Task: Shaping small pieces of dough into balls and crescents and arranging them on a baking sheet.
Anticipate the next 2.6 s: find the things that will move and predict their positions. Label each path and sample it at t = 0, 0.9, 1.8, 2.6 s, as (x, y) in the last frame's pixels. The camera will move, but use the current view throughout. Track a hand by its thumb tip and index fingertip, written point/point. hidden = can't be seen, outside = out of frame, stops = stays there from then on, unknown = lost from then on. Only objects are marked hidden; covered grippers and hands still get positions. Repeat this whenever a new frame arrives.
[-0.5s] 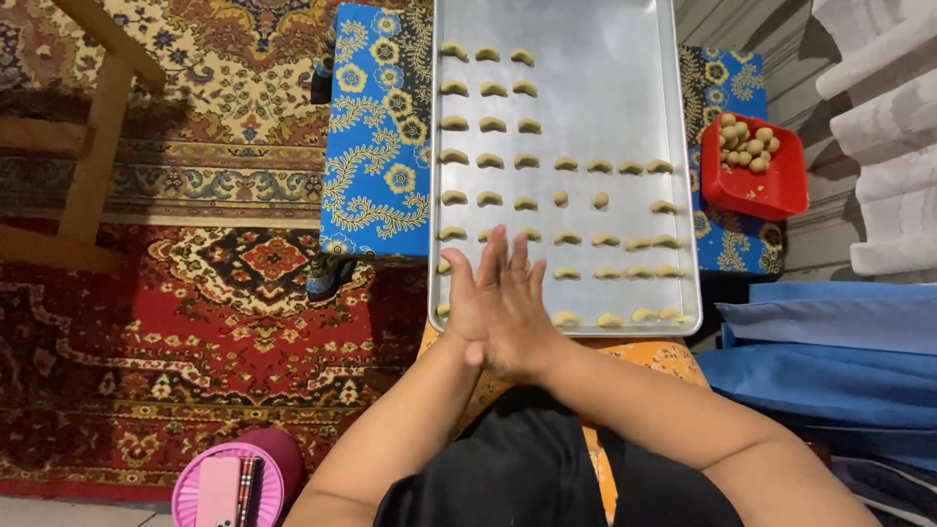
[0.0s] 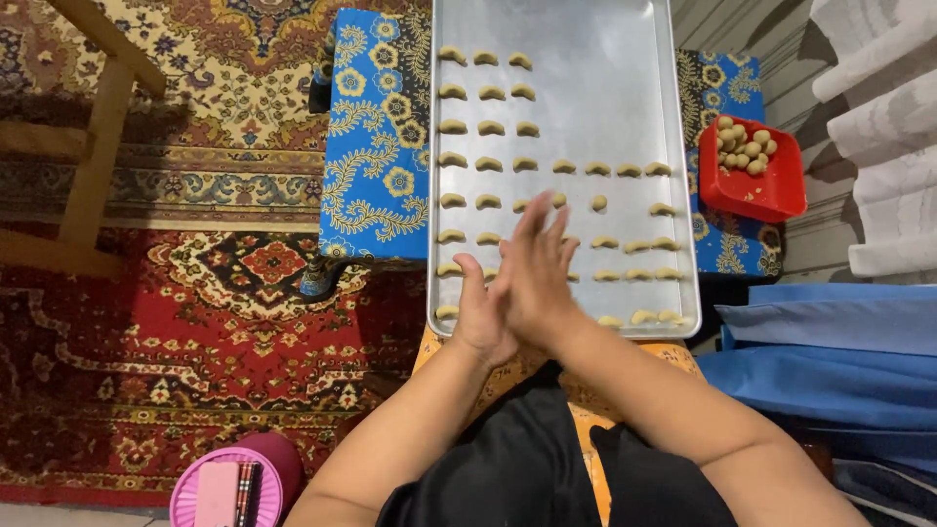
small oblong dough piece: hidden (501, 292) hidden (622, 204)
left hand: (439, 225)/(546, 203) (436, 247)/(521, 238) (484, 254)/(500, 244) (493, 243)/(502, 247)
right hand: (477, 264)/(544, 196) (523, 267)/(526, 234) (510, 296)/(503, 288) (623, 207)/(624, 200)

